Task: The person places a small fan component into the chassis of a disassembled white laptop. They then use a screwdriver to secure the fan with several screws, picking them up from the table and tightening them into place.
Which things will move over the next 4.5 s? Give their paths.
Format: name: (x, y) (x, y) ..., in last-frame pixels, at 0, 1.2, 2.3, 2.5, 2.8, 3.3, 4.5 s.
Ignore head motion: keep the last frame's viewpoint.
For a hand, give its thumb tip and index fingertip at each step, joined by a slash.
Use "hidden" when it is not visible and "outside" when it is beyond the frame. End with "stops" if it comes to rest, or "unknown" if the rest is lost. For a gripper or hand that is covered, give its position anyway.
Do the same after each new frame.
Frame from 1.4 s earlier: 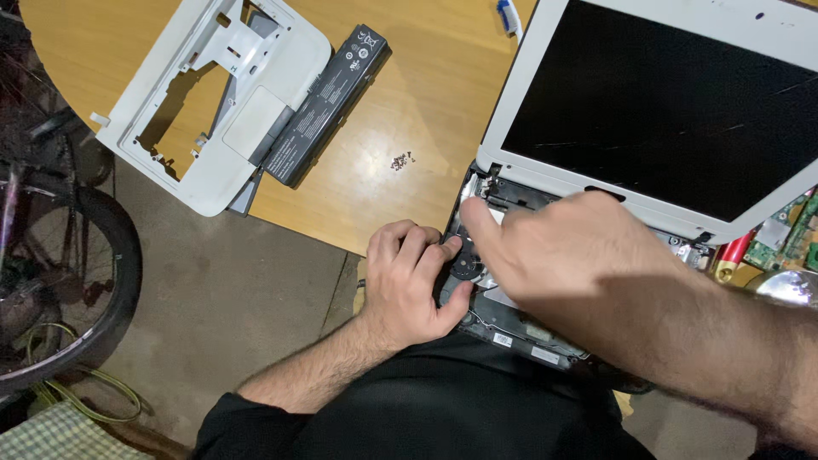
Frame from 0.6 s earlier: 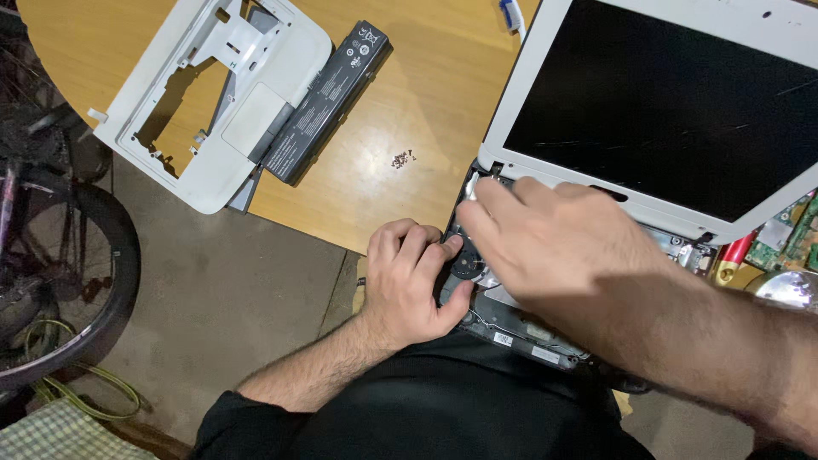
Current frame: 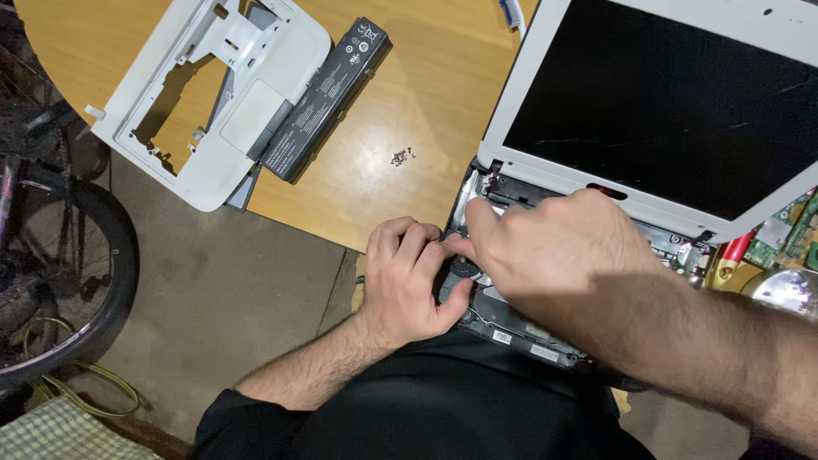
orange and red screwdriver: hidden hidden hidden (480, 228) (505, 232) (428, 159) (457, 154)
right hand: (455, 259)/(502, 230) (491, 230)/(494, 238) (495, 241)/(487, 236) (478, 236)/(502, 229) (481, 244)/(483, 228) (418, 169)/(412, 152) (438, 158)/(440, 146)

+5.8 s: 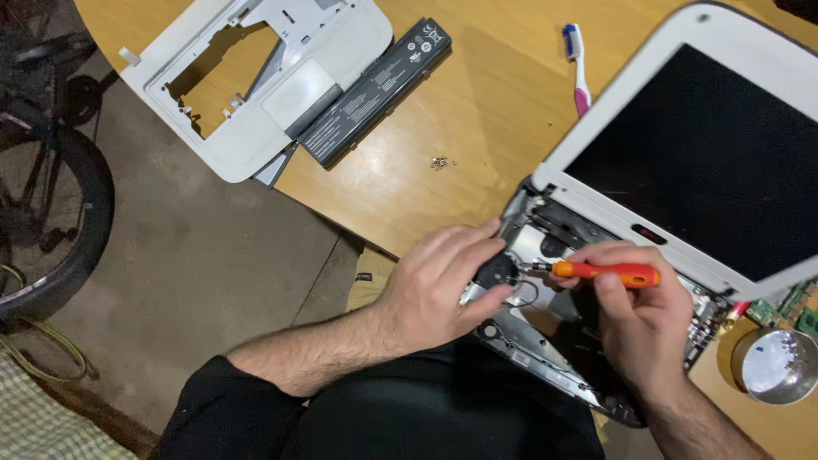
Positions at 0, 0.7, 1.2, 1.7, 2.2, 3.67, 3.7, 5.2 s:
orange and red screwdriver: (596, 272) (613, 288) (620, 294) (621, 296) (623, 300) (595, 264) (595, 260) (575, 239)
disassembled white laptop: (649, 230) (673, 243) (673, 243) (673, 243) (673, 243) (674, 234) (675, 233) (664, 243)
small black fan: (496, 270) (519, 260) stops
tiny metal screw: (522, 223) (532, 284) (538, 286) (540, 288) (545, 290) (519, 268) stops
left hand: (512, 292)/(498, 243) (510, 151)/(530, 134) (520, 154)/(523, 131) (494, 176)/(509, 133) (491, 148)/(505, 134) (509, 330)/(483, 305) (509, 331)/(483, 307) (499, 309)/(496, 282)
right hand: (603, 275)/(594, 264) (623, 291)/(608, 282) (626, 294)/(613, 285) (625, 296)/(614, 285) (623, 303)/(614, 291) (579, 270)/(591, 255) (569, 269)/(589, 251) (541, 255)/(578, 221)

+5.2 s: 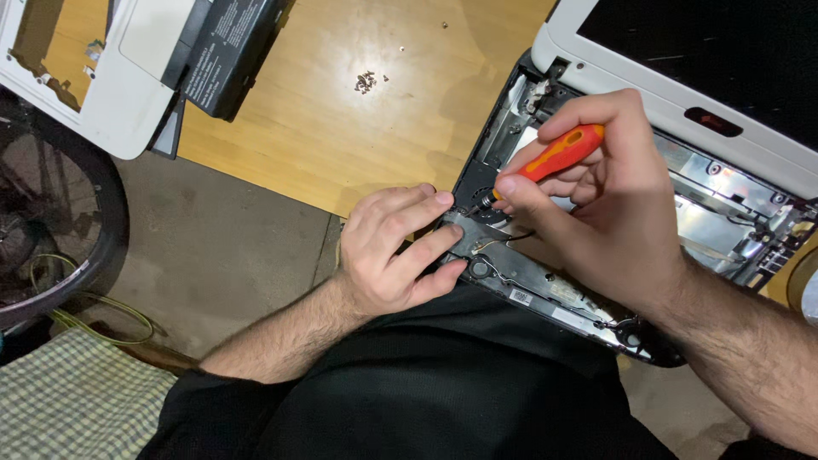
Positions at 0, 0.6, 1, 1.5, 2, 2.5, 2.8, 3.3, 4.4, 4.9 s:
orange and red screwdriver: (547, 162) (545, 165) (543, 164) (542, 165) (546, 163) (533, 185) (514, 216) (549, 167) (540, 158) (531, 189)
disassembled white laptop: (697, 138) (688, 137) (687, 137) (692, 139) (693, 139) (678, 141) (669, 140) (683, 131) (690, 136) (687, 139)
right hand: (503, 191)/(549, 135) (504, 186)/(555, 139) (497, 187)/(550, 140) (494, 189)/(546, 143) (496, 189)/(548, 138) (487, 205)/(537, 154) (479, 231)/(490, 209) (501, 192)/(559, 136) (491, 185)/(546, 131) (481, 204)/(512, 178)

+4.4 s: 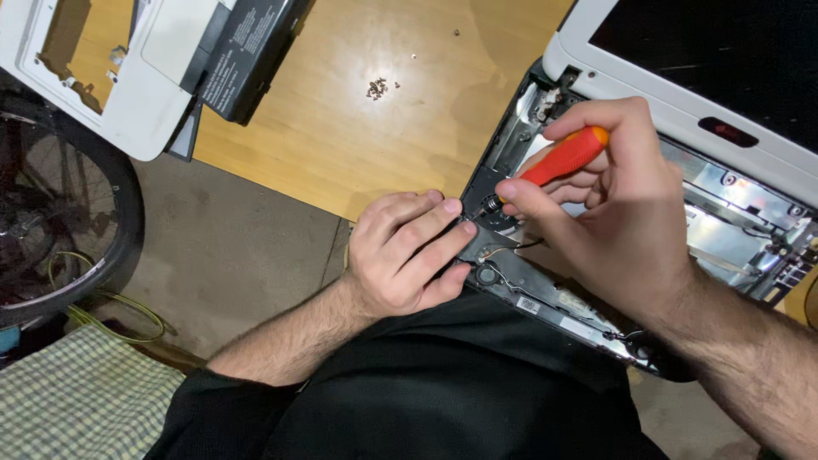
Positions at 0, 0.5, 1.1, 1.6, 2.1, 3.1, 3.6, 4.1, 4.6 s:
orange and red screwdriver: (550, 166) (540, 197) (489, 246) (471, 228) (478, 228) (475, 222) (490, 220) stops
disassembled white laptop: (703, 146) (699, 148) (689, 144) (692, 149) (696, 156) (677, 154) stops
right hand: (499, 192)/(555, 139) (490, 211)/(521, 185) (498, 266)/(458, 210) (469, 236)/(468, 208) (462, 232)/(478, 214) (476, 234)/(467, 223) (480, 254)/(491, 223) (485, 242)/(496, 203) (482, 238)/(493, 217)

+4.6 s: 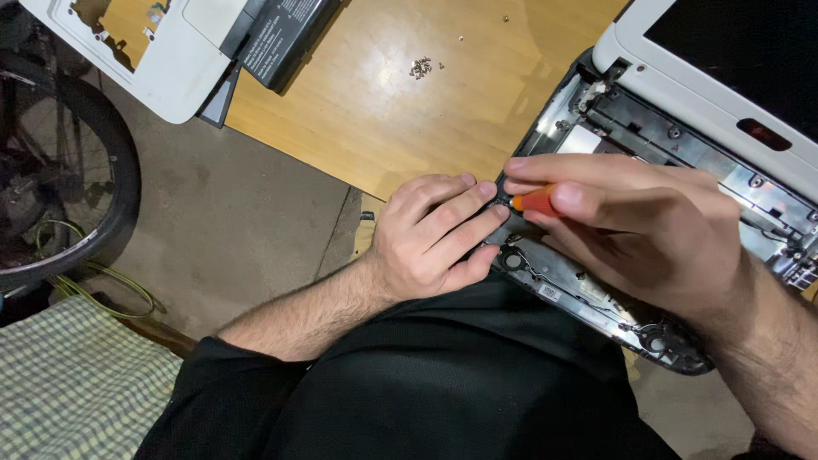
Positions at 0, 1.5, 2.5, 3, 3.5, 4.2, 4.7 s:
orange and red screwdriver: (534, 201) (557, 198) (510, 210) hidden hidden hidden (554, 219)
disassembled white laptop: (726, 151) (727, 142) (741, 141) stops
right hand: (522, 218)/(554, 191) (548, 187)/(549, 179) (481, 243)/(550, 200) (508, 209)/(550, 219) (575, 197)/(552, 221) (503, 215)/(582, 258) (590, 210)/(576, 247)

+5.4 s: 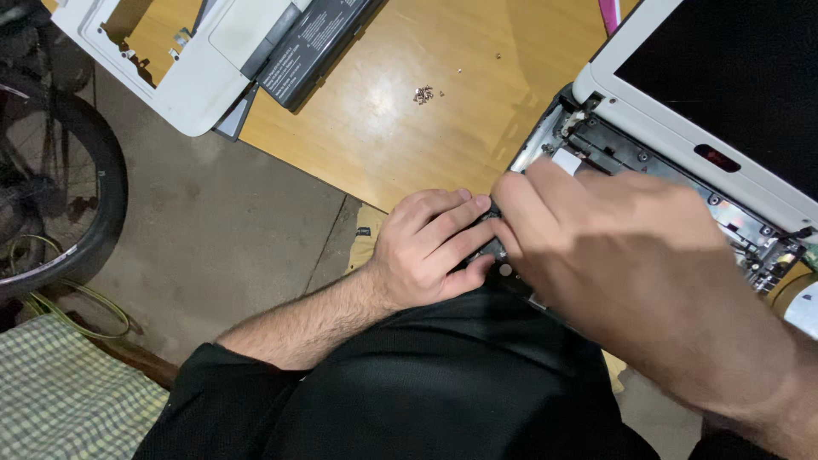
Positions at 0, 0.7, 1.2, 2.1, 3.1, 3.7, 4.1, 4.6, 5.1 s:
right hand: (504, 201)/(544, 235) (578, 221)/(564, 265) (480, 209)/(551, 244) (537, 219)/(561, 253) (573, 211)/(572, 251) (494, 215)/(560, 243) (568, 206)/(563, 249) (498, 232)/(551, 230) (568, 210)/(558, 235)

